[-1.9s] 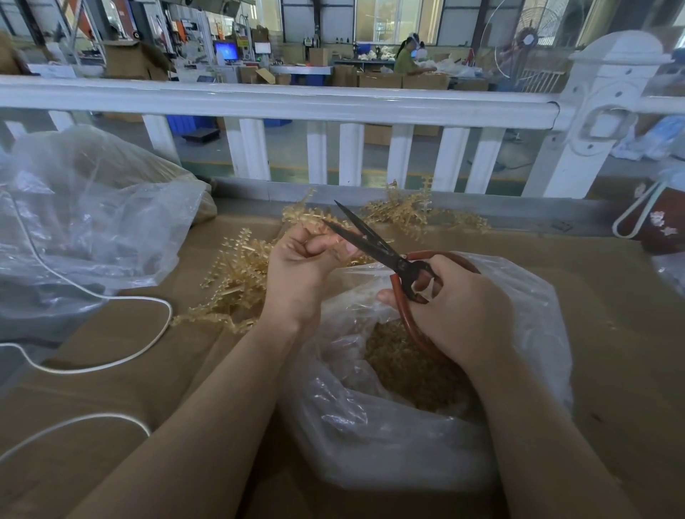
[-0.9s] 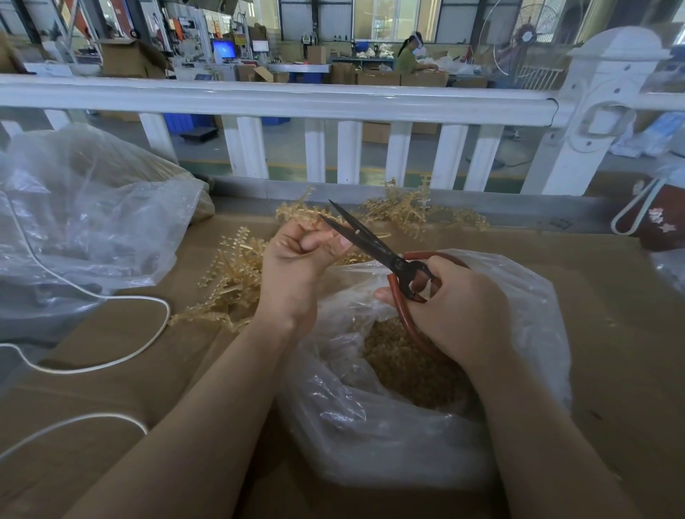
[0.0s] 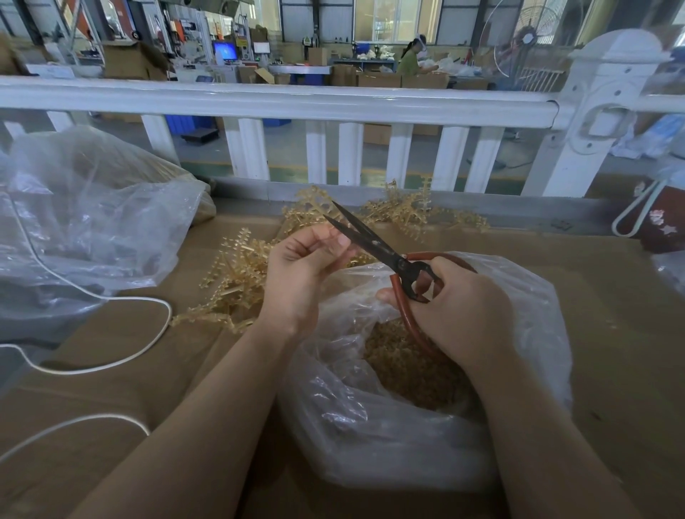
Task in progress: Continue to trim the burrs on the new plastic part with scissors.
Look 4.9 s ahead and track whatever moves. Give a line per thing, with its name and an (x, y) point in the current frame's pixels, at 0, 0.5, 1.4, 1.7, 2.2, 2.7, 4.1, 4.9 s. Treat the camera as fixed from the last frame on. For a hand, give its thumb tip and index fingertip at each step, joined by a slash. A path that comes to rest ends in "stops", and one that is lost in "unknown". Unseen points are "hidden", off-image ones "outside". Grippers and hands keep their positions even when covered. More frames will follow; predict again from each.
red-handled scissors: (404, 268) (404, 267) (412, 253) (415, 247) (411, 251) (405, 263) (402, 259) (417, 246)
amber plastic branched part: (325, 218) (328, 223) (359, 244) (361, 246) (351, 231) (338, 222) (354, 237) (364, 244)
left hand: (349, 242)/(349, 242) (357, 248)/(362, 248) (398, 275)/(394, 269) (395, 270)/(390, 271) (373, 254)/(375, 260) (357, 242)/(365, 253) (380, 264)/(381, 268) (375, 254)/(378, 261)
right hand: (382, 287)/(411, 288) (378, 286)/(413, 288) (386, 273)/(398, 282) (396, 267)/(402, 278) (384, 273)/(402, 273) (376, 287)/(411, 279) (380, 282)/(396, 290) (400, 267)/(411, 274)

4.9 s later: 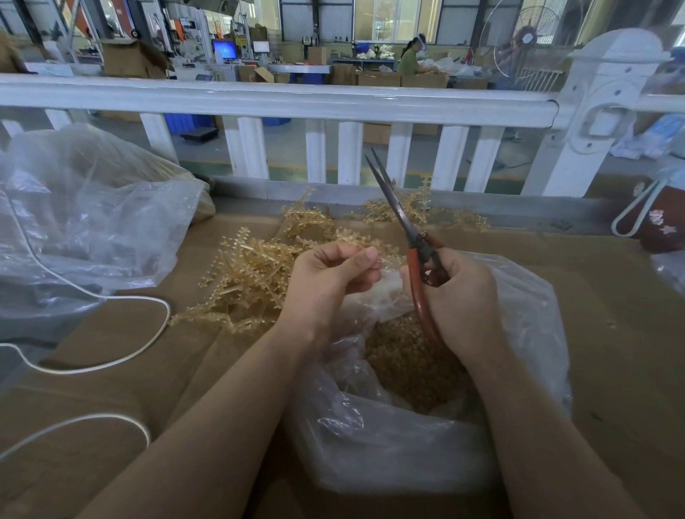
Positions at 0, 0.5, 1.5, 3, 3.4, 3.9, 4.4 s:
red-handled scissors: (417, 245) (404, 261) (403, 267) stops
amber plastic branched part: (364, 243) (343, 225) (338, 228) (341, 237) stops
left hand: (376, 253)/(378, 260) (349, 242)/(353, 249) (353, 249)/(357, 252) (345, 239)/(357, 241) (350, 244)/(358, 250) stops
right hand: (400, 266)/(411, 273) (375, 284)/(406, 275) (377, 285)/(411, 287) (378, 288)/(412, 290) (377, 286)/(415, 285) (378, 285)/(418, 287) (380, 285)/(412, 287)

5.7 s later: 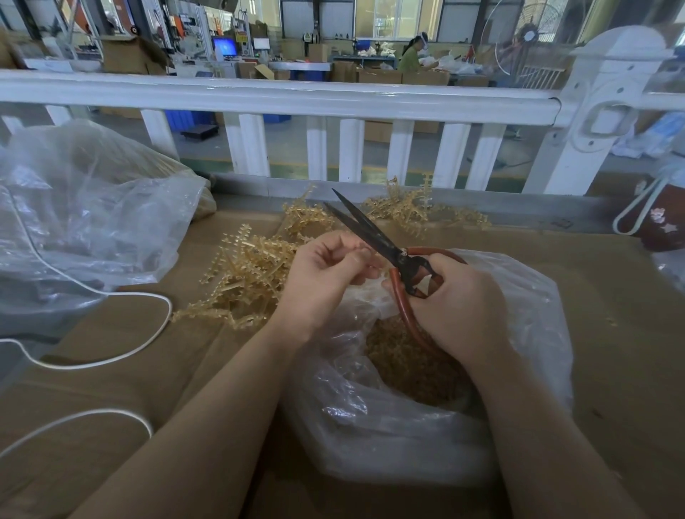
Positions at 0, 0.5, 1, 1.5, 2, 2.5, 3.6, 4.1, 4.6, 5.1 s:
red-handled scissors: (402, 262) (400, 265) (412, 253) (412, 242) (441, 231) (433, 233) (421, 243) (407, 261) stops
amber plastic branched part: (364, 257) (370, 274) (378, 260) (391, 245) (398, 243) (382, 237) (351, 228) (329, 226) stops
left hand: (364, 253)/(372, 256) (384, 264)/(379, 270) (376, 259)/(372, 248) (393, 254)/(382, 244) (386, 243)/(366, 237) (407, 268)/(385, 266) (378, 249)/(380, 248) (363, 240)/(363, 237) (360, 244)/(361, 239) (360, 242)/(360, 242)
right hand: (384, 278)/(411, 288) (392, 283)/(410, 289) (401, 267)/(413, 269) (385, 264)/(396, 268) (406, 263)/(409, 260) (401, 264)/(403, 266) (391, 263)/(410, 264) (380, 287)/(403, 270) (380, 283)/(414, 282) (380, 287)/(413, 286)

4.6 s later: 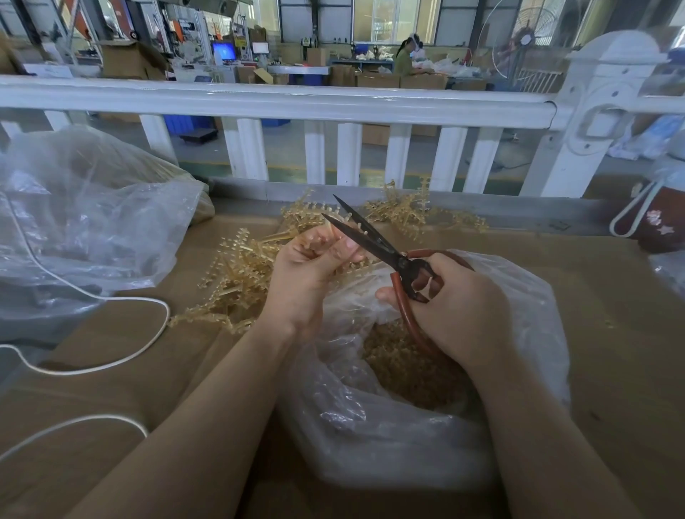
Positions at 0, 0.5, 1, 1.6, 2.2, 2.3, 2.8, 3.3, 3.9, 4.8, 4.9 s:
amber plastic branched part: (325, 229) (325, 229) (327, 229) (326, 229) (324, 233) (325, 233) (328, 236) (330, 242) (332, 245) (336, 256) (336, 255)
left hand: (357, 247)/(358, 243) (357, 246)/(357, 246) (363, 249)/(362, 246) (367, 251)/(361, 249) (367, 261)/(360, 254) (366, 263)/(357, 255) (350, 241)/(351, 246) (365, 251)/(365, 251) (359, 251)/(362, 253) (346, 243)/(349, 252) (346, 243)/(349, 251)

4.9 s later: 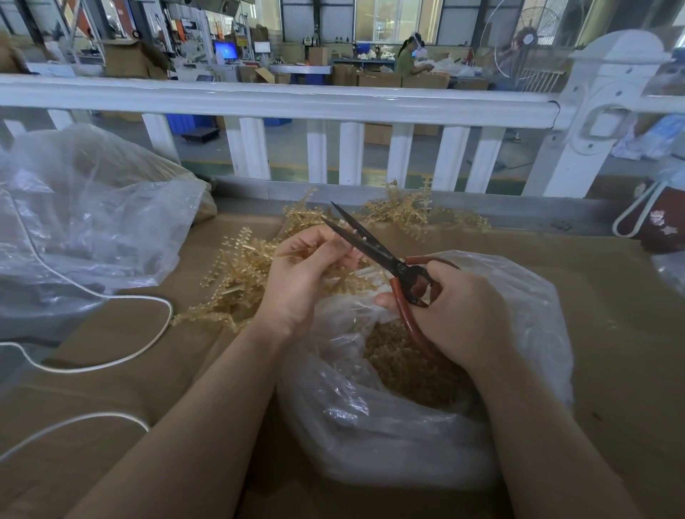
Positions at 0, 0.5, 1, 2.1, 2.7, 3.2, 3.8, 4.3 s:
amber plastic branched part: (338, 255) (342, 262) (345, 269) (346, 267) (349, 269) stops
left hand: (348, 242)/(351, 250) (354, 245)/(356, 257) (356, 254)/(366, 260) (352, 245)/(359, 253) (357, 255)/(365, 257) (357, 255)/(367, 255) (356, 252)/(369, 258) (358, 251)/(374, 253)

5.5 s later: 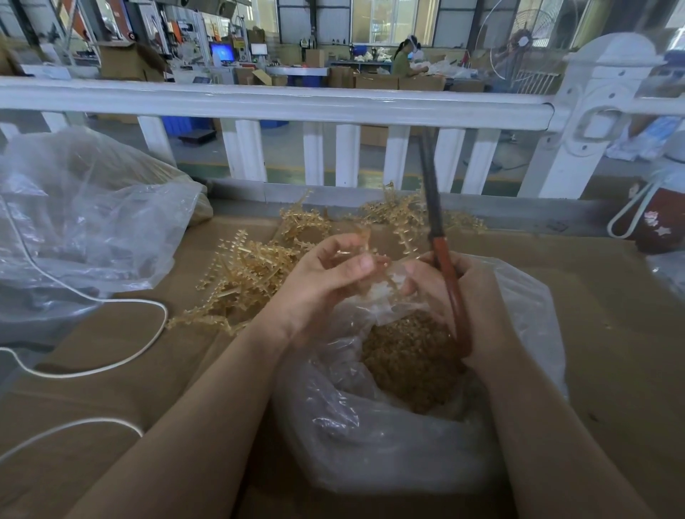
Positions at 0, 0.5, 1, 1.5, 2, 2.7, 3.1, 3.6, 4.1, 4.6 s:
red-handled scissors: (437, 233) (455, 227) (431, 233) (430, 234) (401, 266) (398, 270) (400, 268) stops
amber plastic branched part: (387, 248) (392, 253) (368, 240) (359, 233) (323, 214) (322, 213) (324, 215) (330, 219) (335, 222) (336, 224)
left hand: (382, 266)/(374, 244) (394, 287)/(397, 271) (386, 264)/(386, 268) (385, 263)/(384, 258) (355, 240)/(354, 235) (355, 244)/(350, 248) (355, 242)/(354, 242) (363, 249)/(367, 247) (350, 231)/(354, 240) (355, 236)/(364, 238)
right hand: (402, 266)/(404, 282) (417, 252)/(413, 270) (394, 270)/(398, 258) (395, 262)/(404, 260) (377, 290)/(406, 279) (374, 293)/(398, 284) (374, 293)/(406, 293) (376, 290)/(402, 282) (373, 294)/(402, 290) (374, 288)/(409, 288)

